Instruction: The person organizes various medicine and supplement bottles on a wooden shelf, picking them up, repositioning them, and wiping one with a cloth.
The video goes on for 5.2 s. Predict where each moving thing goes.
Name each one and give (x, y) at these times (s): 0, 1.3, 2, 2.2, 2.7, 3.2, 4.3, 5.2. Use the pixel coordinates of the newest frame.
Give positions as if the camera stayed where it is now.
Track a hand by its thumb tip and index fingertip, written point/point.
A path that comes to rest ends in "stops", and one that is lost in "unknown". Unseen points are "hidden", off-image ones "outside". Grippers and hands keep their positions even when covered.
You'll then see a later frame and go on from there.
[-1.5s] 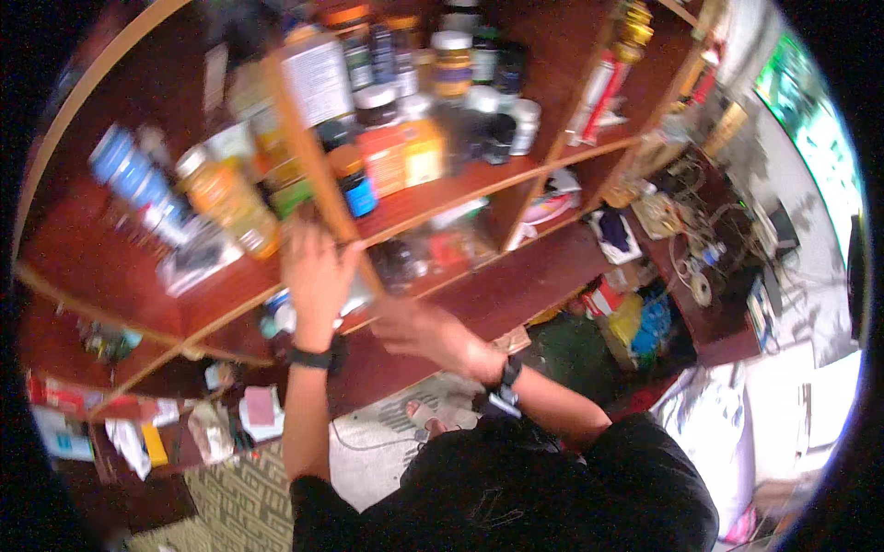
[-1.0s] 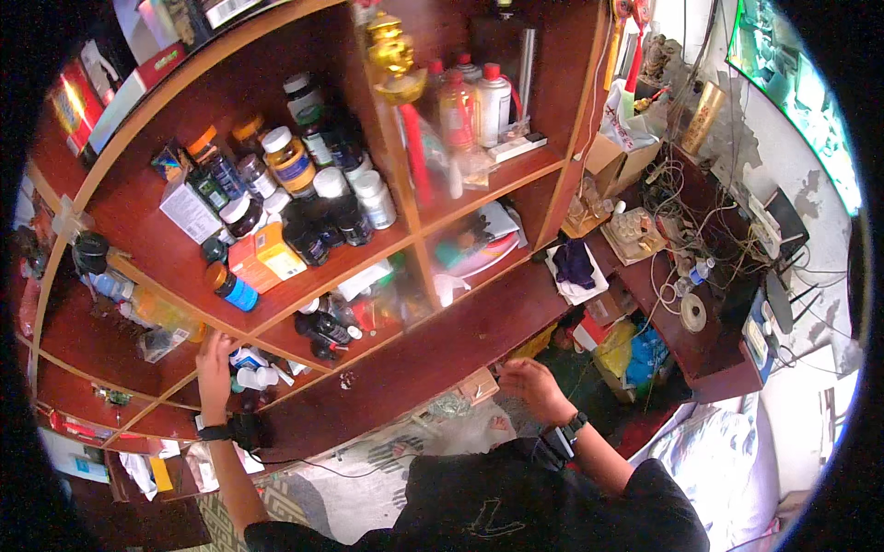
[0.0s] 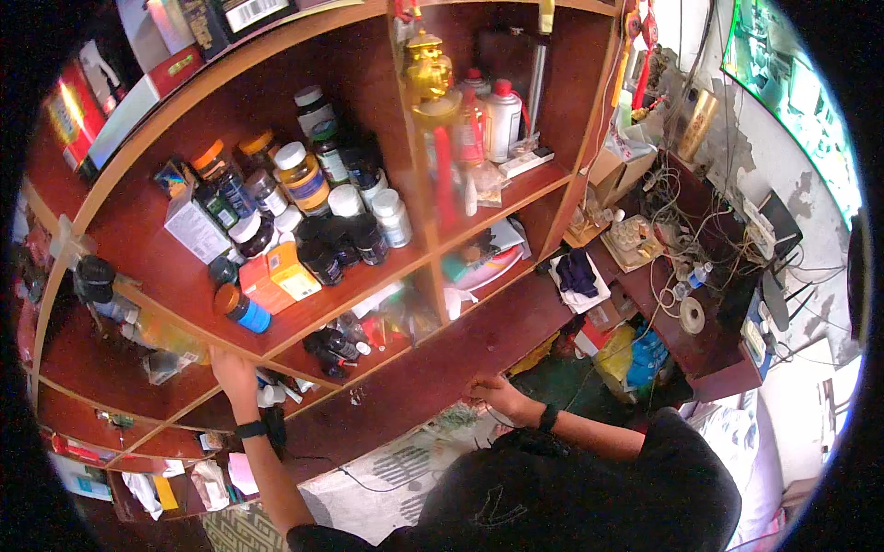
purple cloth: (577, 272) (577, 272) (577, 272) (577, 272) (577, 272) (562, 275) (541, 264) (552, 317)
left hand: (238, 355)/(227, 341) (316, 416)/(310, 403) (377, 412)/(356, 393) (398, 411)/(383, 391) (471, 416)/(474, 393) (478, 348)/(477, 336) (553, 290)/(544, 273) (537, 325)/(522, 311)
right hand: (468, 390)/(462, 393) (490, 428)/(493, 423) (528, 444)/(525, 431) (521, 440)/(520, 428) (571, 298)/(572, 290) (567, 287)/(566, 270) (568, 284)/(536, 242) (543, 307)/(536, 313)

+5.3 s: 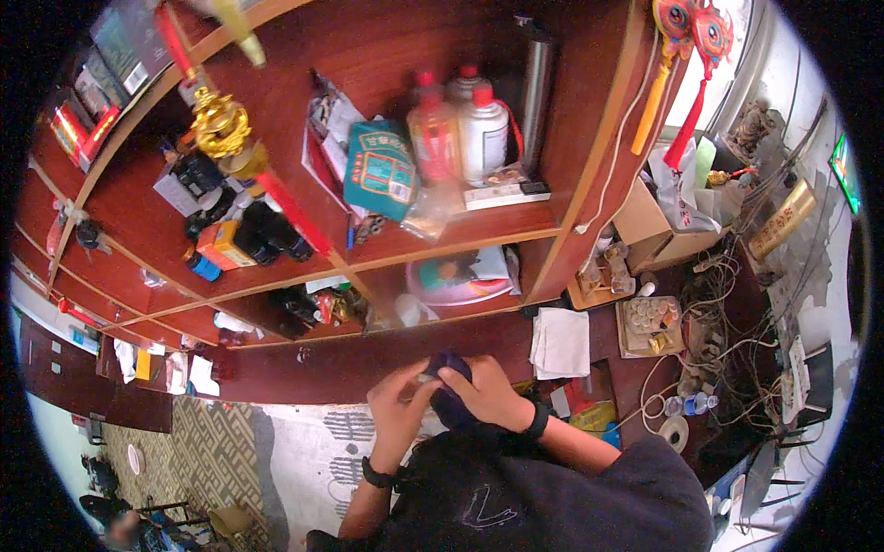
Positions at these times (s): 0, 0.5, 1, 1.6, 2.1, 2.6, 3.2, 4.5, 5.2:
purple cloth: (450, 385) (469, 376) (512, 344) (570, 355) (553, 354) (554, 352) (555, 355) stops
small white bottle: hidden hidden (440, 355) (393, 345) hidden hidden (416, 350) stops
clear bag with tan contents: (431, 213) (431, 213) (431, 213) (431, 213) (431, 213) (431, 213) (438, 204) hidden (479, 354)
left hand: (433, 383)/(425, 363) (452, 371)/(445, 356) (422, 362)/(416, 357) (390, 342)/(386, 339) (400, 347)/(384, 340) (448, 301)/(436, 269) (462, 247)/(449, 198) (476, 358)/(488, 340) (506, 187)/(496, 158)
right hand: (440, 373)/(442, 369) (467, 385)/(465, 351) (540, 330)/(519, 340) (600, 345)/(581, 346) (580, 340)/(559, 347) (572, 341)/(563, 343) (566, 352)/(559, 353) (578, 351)/(571, 351) (578, 350)/(571, 348)

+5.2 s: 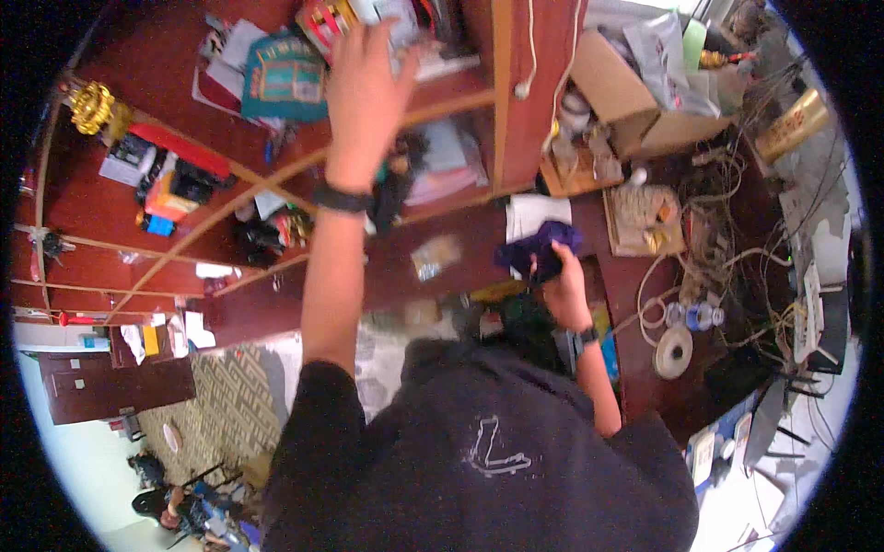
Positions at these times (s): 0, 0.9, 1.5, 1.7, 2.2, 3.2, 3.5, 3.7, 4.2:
purple cloth: (537, 251) (532, 255) (565, 235) (583, 246) (576, 282) (490, 199) (473, 233) (506, 225) (586, 186)
small clear bag with brown contents: hidden (403, 41) (404, 152) (405, 180) (407, 233) stops
white remote control: (445, 65) (445, 65) (445, 65) (445, 65) (417, 91) (472, 203) (494, 208) (513, 205) (497, 220)
left hand: (413, 55)/(393, 27) (375, 42)/(371, 39) (412, 233)/(407, 221) (414, 161)/(405, 139) (386, 117)/(375, 101) (437, 254)/(428, 220) (446, 265)/(444, 230) (465, 273)/(460, 241) (451, 264)/(460, 239)
right hand: (555, 242)/(548, 241) (548, 250)/(542, 249) (591, 244)/(572, 239) (549, 257)/(547, 243) (531, 265)/(530, 238) (479, 213)/(486, 191) (484, 225)/(482, 205) (522, 213)/(513, 201) (549, 205)/(556, 179)

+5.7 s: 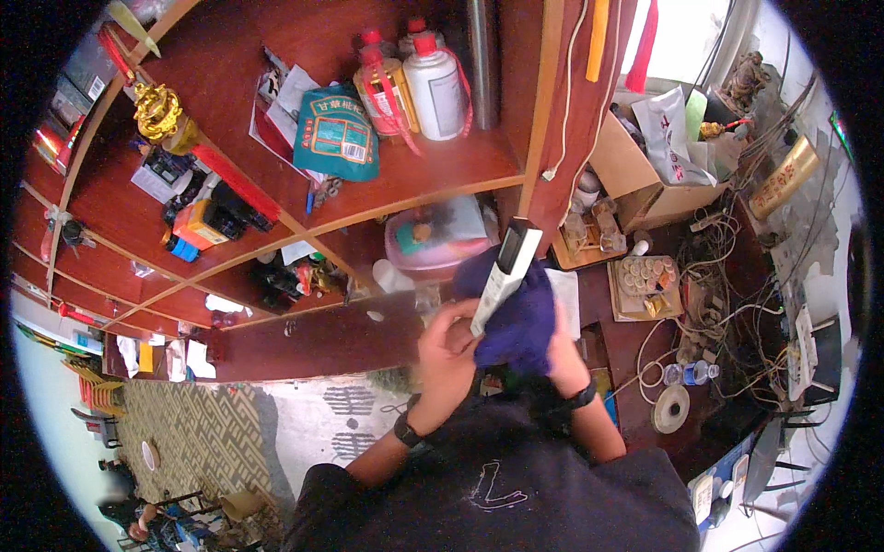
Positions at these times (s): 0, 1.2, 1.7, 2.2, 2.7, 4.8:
purple cloth: (514, 315) (515, 352) (525, 358) (517, 355) (513, 354) (529, 349)
white remote control: (506, 276) (373, 347) (360, 343) (338, 350) hidden (330, 353)
teal pouch: (336, 134) (336, 134) (336, 134) (336, 134) (336, 134) (444, 334)
left hand: (491, 330)/(481, 303) (341, 329)/(343, 331) (340, 354)/(336, 353) (312, 358)/(310, 353) (325, 188)/(311, 179) (366, 331)/(395, 312)
right hand: (506, 319)/(512, 273) (510, 343)/(501, 334) (525, 344)/(520, 336) (517, 346)/(513, 333) (509, 352)/(499, 328) (503, 329)/(495, 313)

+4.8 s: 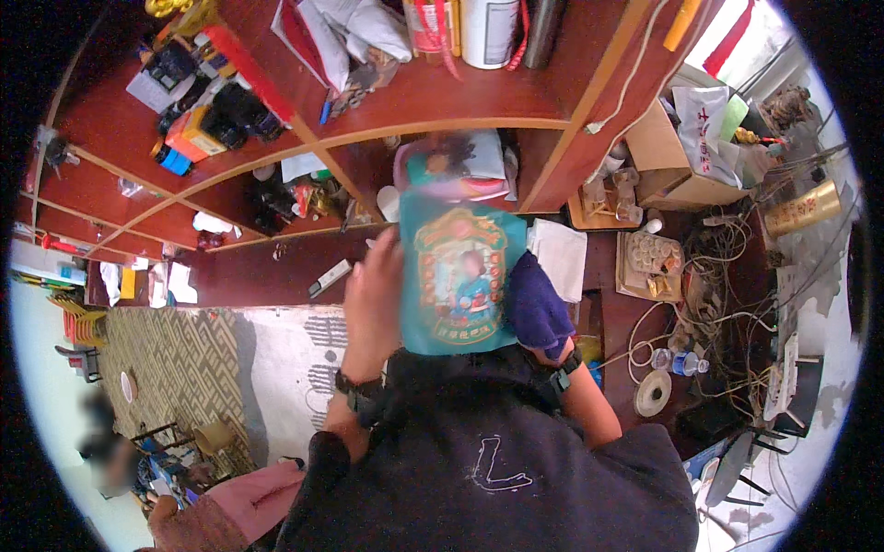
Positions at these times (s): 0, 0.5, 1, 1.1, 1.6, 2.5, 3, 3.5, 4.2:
purple cloth: (536, 304) (534, 270) (371, 283) (370, 299) (395, 328) (378, 270) (337, 291) (339, 256) (411, 269)
teal pouch: (459, 273) (405, 282) (355, 270) (324, 265) (288, 265) stops
left hand: (371, 259)/(404, 242) (384, 280)/(412, 267) (324, 272)/(371, 254) (287, 264)/(331, 241) (265, 269)/(287, 259) (373, 274)/(369, 254) (337, 286)/(338, 271) (297, 256)/(326, 231) (405, 279)/(410, 254)
right hand: (512, 278)/(507, 259) (553, 245)/(546, 248) (354, 311)/(351, 279) (354, 328)/(355, 302) (395, 319)/(403, 314) (393, 246)/(389, 231) (356, 121)/(353, 104) (340, 173)/(347, 152) (411, 282)/(415, 266)

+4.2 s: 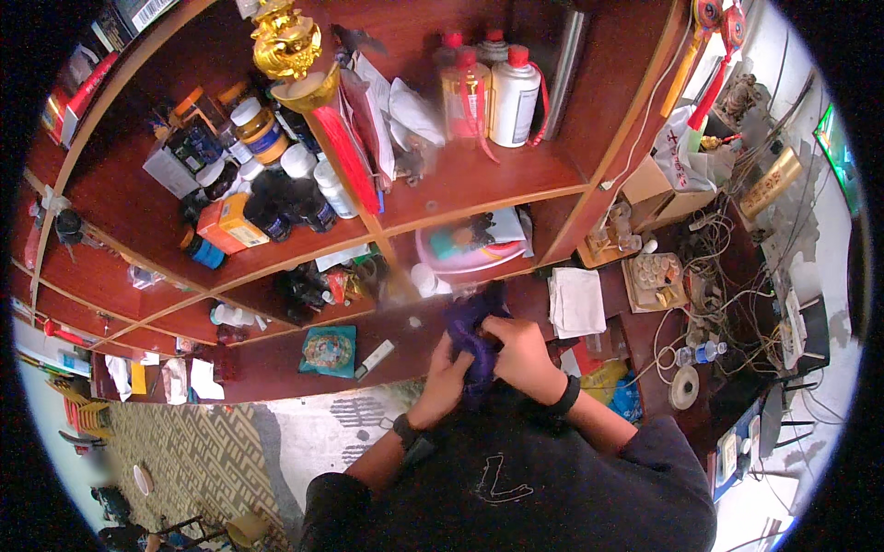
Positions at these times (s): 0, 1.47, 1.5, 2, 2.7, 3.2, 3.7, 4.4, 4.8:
purple cloth: (475, 335) (452, 368) (452, 368) (402, 362) (398, 367) (416, 370) (438, 378) (419, 390) (420, 394)
small metal clipper: hidden (478, 351) (478, 351) (525, 313) hidden hidden (520, 305) stops
small metal ring: hidden (432, 204) (432, 204) (432, 204) (432, 204) (438, 305) hidden hidden hidden
left hand: (468, 346)/(466, 323) (458, 364)/(454, 343) (458, 364)/(454, 342) (426, 383)/(416, 364) (415, 377)/(411, 361) (433, 360)/(432, 342) (450, 372)/(452, 363) (434, 379)/(440, 380) (446, 399)/(444, 384)
right hand: (482, 347)/(484, 332) (472, 362)/(472, 348) (472, 361)/(472, 347) (524, 312)/(528, 312) (451, 213)/(453, 199) (440, 312)/(440, 297) (478, 371)/(460, 359) (437, 194)/(441, 185) (422, 187)/(420, 168)

